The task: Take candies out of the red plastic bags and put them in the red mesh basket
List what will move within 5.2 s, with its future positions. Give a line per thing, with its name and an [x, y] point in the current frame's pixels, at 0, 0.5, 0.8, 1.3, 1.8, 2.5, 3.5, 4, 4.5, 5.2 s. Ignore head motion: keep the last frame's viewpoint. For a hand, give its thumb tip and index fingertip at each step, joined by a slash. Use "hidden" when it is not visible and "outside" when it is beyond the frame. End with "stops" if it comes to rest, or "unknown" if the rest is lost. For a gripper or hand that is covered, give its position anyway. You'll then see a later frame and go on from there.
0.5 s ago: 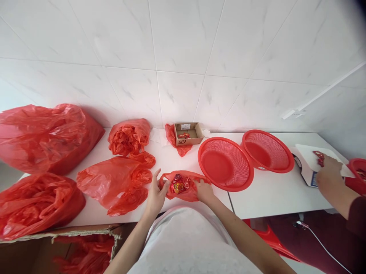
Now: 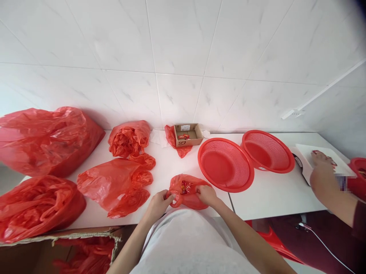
small red plastic bag: [188, 193] [172, 182] [176, 175] [180, 191] [188, 182] [183, 196] [180, 180] [183, 162] [188, 173] [179, 200]
red and yellow snack packet: [174, 183] [169, 180] [165, 177] hidden hidden hidden hidden hidden hidden hidden
left hand: [174, 193]/[172, 197] [151, 167]/[151, 169] [151, 170]/[151, 161] [154, 177]/[156, 182] [176, 195]/[176, 175] [184, 187]/[186, 196] [176, 178]/[183, 171] [163, 176]/[167, 183] [168, 185]/[173, 194] [175, 191]/[179, 189]

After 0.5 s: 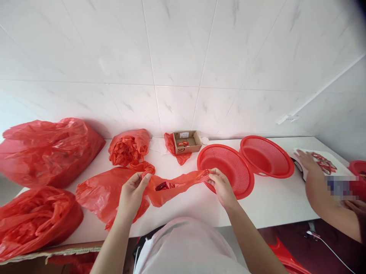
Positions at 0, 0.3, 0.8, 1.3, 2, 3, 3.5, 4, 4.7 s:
small red plastic bag: [170, 190] [175, 183] [179, 199] [186, 189] [182, 204] [179, 188] [182, 169] [186, 180] [179, 208]
left hand: [150, 175]/[150, 176] [150, 178]/[150, 169] [153, 185]/[155, 190] [175, 203]/[175, 182] [182, 194]/[186, 203] [175, 185]/[181, 178] [162, 184]/[166, 191] [167, 193]/[173, 202] [174, 198]/[179, 197]
right hand: [209, 172]/[210, 177] [212, 173]/[215, 181] [209, 178]/[210, 168] [202, 190]/[207, 199] [190, 199]/[187, 199] [180, 179]/[180, 187] [202, 157]/[198, 159] [204, 161]/[203, 169] [183, 189]/[181, 195]

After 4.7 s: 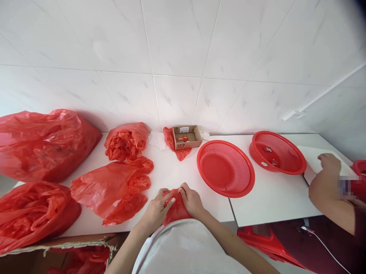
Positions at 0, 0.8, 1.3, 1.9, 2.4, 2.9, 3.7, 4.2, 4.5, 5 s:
small red plastic bag: [177, 208] [174, 205] [178, 204] [177, 211] [176, 179] [165, 200] hidden hidden outside outside
left hand: [172, 198]/[177, 196] [170, 188]/[171, 181] [169, 194]/[172, 188] [168, 201]/[171, 197] [143, 194]/[149, 189] [145, 194]/[154, 202] unknown
right hand: [182, 188]/[180, 193] [174, 183]/[173, 186] [187, 180]/[186, 183] [185, 197]/[188, 203] [201, 171]/[202, 178] [184, 186]/[188, 194] [170, 204]/[172, 208] [168, 204]/[171, 209] [167, 205]/[171, 209] [173, 205]/[175, 208]

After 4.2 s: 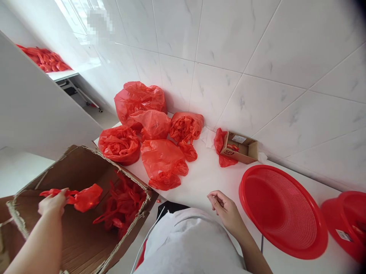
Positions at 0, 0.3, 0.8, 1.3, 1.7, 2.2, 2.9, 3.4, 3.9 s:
small red plastic bag: hidden [182, 167] [182, 167] [187, 163] [194, 157] [221, 181] [247, 198] [233, 187] [233, 185]
right hand: [210, 196]/[209, 202] [209, 196]/[208, 201] [213, 200]/[211, 204] [217, 200]/[215, 206] [222, 202]/[219, 207] [247, 187]/[239, 188] [237, 193]/[233, 182] [278, 195]/[278, 181] [243, 196]/[250, 179]

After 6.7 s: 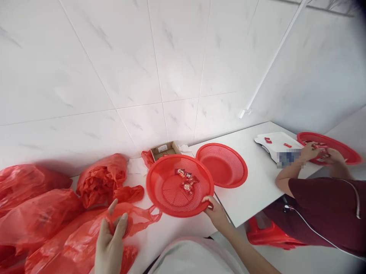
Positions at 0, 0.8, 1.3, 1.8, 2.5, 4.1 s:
small red plastic bag: [130, 219] [167, 210] [178, 225] [180, 207] [177, 218] [173, 214]
red mesh basket: [221, 165] [243, 157] stops
red mesh basket: [180, 185] [205, 177] stops
red square candy packet: [188, 186] [214, 181] [208, 178] [204, 175] [170, 213] [170, 209]
bunch of red and white wrapped candies: [189, 177] [216, 172] [216, 172] [216, 172] [216, 172] [189, 180]
dark red and orange wrapped candies: [181, 172] [209, 166] stops
left hand: [127, 214]/[114, 204] [166, 213]/[159, 198] [163, 217]/[164, 207] [160, 206]/[163, 200] [159, 208]/[161, 202] [154, 213]/[155, 208]
right hand: [204, 208]/[203, 204] [191, 211]/[186, 208] [205, 183]/[205, 176] [203, 174]/[200, 172] [173, 211]/[168, 208] [191, 179]/[186, 172]

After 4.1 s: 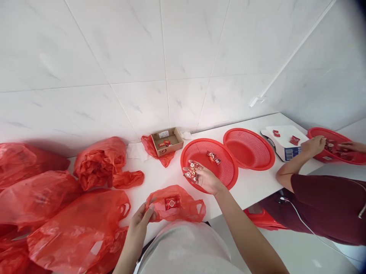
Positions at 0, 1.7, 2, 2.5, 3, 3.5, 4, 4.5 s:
small red plastic bag: [175, 205] hidden [170, 203] [166, 208] [163, 208] [161, 209] stops
bunch of red and white wrapped candies: [192, 170] hidden [160, 210] hidden hidden hidden hidden hidden
dark red and orange wrapped candies: [213, 158] [204, 160] [185, 173] [168, 204] [172, 190] [168, 201] [172, 196] [158, 214]
right hand: [196, 171]/[190, 163] [202, 158]/[200, 162] [186, 178]/[186, 182] [168, 201]/[164, 193] [178, 183]/[172, 173] [167, 193]/[161, 189] [177, 180]/[162, 182] [179, 201]/[177, 191]

